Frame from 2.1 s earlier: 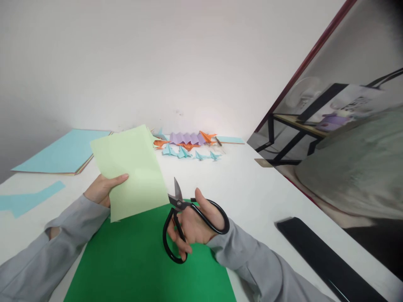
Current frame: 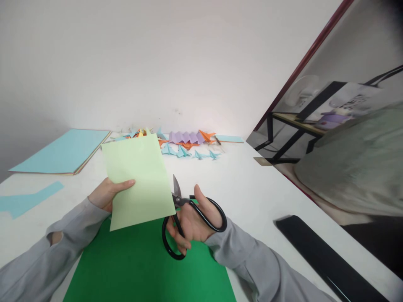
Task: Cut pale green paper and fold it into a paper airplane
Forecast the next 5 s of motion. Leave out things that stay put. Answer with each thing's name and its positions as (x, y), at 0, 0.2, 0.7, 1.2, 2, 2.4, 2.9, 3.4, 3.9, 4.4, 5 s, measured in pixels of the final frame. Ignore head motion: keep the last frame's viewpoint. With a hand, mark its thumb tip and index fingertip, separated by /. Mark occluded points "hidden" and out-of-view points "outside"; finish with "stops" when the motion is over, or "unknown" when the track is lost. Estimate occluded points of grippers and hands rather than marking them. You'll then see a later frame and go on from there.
black-handled scissors: (187, 208) (186, 207) (189, 202) (188, 203) (189, 201) (190, 199) stops
pale green paper sheet: (138, 181) (140, 183) (139, 180) (141, 184) (143, 187) (143, 184) (146, 193) (147, 197) stops
left hand: (138, 181)/(138, 166) (139, 181)/(138, 167) (138, 179)/(138, 167) (141, 184)/(142, 173) (144, 185)/(144, 175) (142, 184)/(141, 171) (135, 183)/(142, 178) (140, 182)/(143, 174) (131, 180)/(139, 174) (133, 181)/(138, 173) (140, 182)/(139, 168)
right hand: (192, 182)/(163, 213) (193, 182)/(161, 208) (197, 179)/(164, 196) (194, 180)/(164, 204) (196, 179)/(162, 184) (199, 178)/(166, 178) (198, 177)/(166, 183) (198, 178)/(163, 186) stops

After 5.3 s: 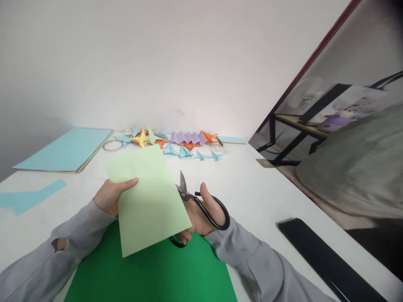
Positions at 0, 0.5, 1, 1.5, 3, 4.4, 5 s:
pale green paper sheet: (147, 197) (147, 194) (148, 200) (148, 206) (152, 214) (152, 219) (154, 218)
left hand: (143, 181)/(141, 169) (141, 179)/(140, 170) (144, 183)/(144, 173) (146, 186)/(147, 176) (138, 182)/(144, 174) (147, 187)/(147, 174) (145, 187)/(148, 177)
right hand: (198, 182)/(166, 183) (201, 179)/(168, 180) (197, 181)/(164, 184) (196, 181)/(164, 193) (202, 178)/(168, 183) (198, 179)/(168, 179) (200, 177)/(171, 175)

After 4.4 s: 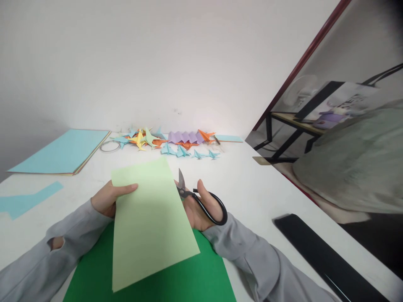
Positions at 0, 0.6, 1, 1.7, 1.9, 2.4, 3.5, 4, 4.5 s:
pale green paper sheet: (150, 219) (152, 218) (150, 225) (158, 223) (155, 225) (155, 228) (148, 226) (148, 232) (150, 229)
left hand: (144, 187)/(144, 174) (143, 188)/(145, 178) (145, 191)/(147, 180) (138, 185)/(146, 181) (140, 184)/(146, 180) (144, 185)/(146, 179) (141, 187)/(145, 180) (144, 189)/(147, 183) (143, 188)/(147, 183)

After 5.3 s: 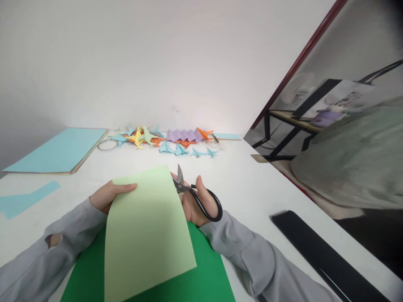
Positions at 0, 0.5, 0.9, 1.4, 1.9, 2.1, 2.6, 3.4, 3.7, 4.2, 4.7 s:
black-handled scissors: (191, 194) (191, 193) (191, 193) (189, 194) (191, 193) (191, 193) (191, 192) (191, 191) (193, 188) (211, 173) (213, 174)
pale green paper sheet: (147, 230) (147, 234) (148, 232) (142, 238) (147, 234) (146, 234) (146, 239) (150, 236) (151, 235) (150, 226) (152, 218)
left hand: (142, 188)/(146, 183) (145, 190)/(148, 186) (144, 189)/(148, 186) (144, 192)/(148, 186) (144, 190)/(149, 188) (144, 191)/(149, 187) (147, 193)/(150, 189) (147, 192)/(151, 189) (146, 191)/(150, 190) (143, 188)/(146, 182) (140, 189)/(141, 180)

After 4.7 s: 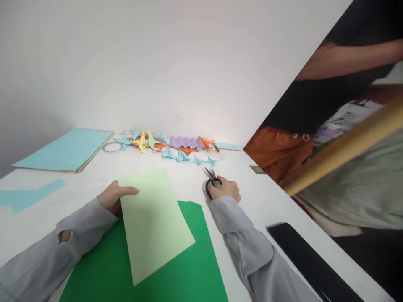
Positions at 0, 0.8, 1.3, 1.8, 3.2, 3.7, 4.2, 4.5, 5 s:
pale green paper sheet: (154, 221) (159, 218) (172, 182) (169, 189) (165, 203) (163, 220) (163, 223) (164, 219) (169, 200)
left hand: (144, 191)/(145, 182) (145, 192)/(148, 185) (148, 188)/(147, 187) (146, 188)/(142, 189) (141, 179)/(144, 183) (129, 177)/(137, 179) (130, 176)/(130, 181) (137, 179)/(135, 176) (148, 202)/(150, 198)
right hand: (210, 184)/(216, 177) (171, 202)/(178, 200) (188, 186)/(189, 188) (186, 186)/(187, 185) (183, 189)/(187, 197) (180, 196)/(185, 202) (180, 197)/(185, 203) (181, 194)/(185, 199) (185, 187)/(189, 195)

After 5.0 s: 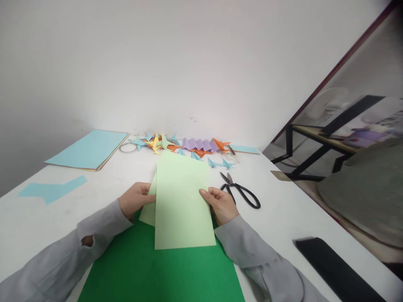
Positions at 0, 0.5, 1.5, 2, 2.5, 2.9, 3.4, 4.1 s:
pale green paper sheet: (183, 202) (186, 202) (187, 180) (183, 186) (181, 202) (182, 196) (178, 199) (177, 183)
pale green paper sheet: (149, 206) (111, 167) stops
left hand: (163, 202)/(164, 199) (99, 169)/(92, 170) (166, 191)/(165, 178) (163, 191)/(152, 158) (159, 197)/(166, 182) (160, 188)/(163, 189) (158, 185)/(160, 183) (166, 195)/(167, 193)
right hand: (200, 190)/(204, 198) (202, 188)/(206, 196) (204, 189)/(202, 187) (202, 193)/(208, 173) (211, 202)/(198, 186) (204, 191)/(201, 192) (202, 192)/(200, 194) (197, 203)/(194, 188)

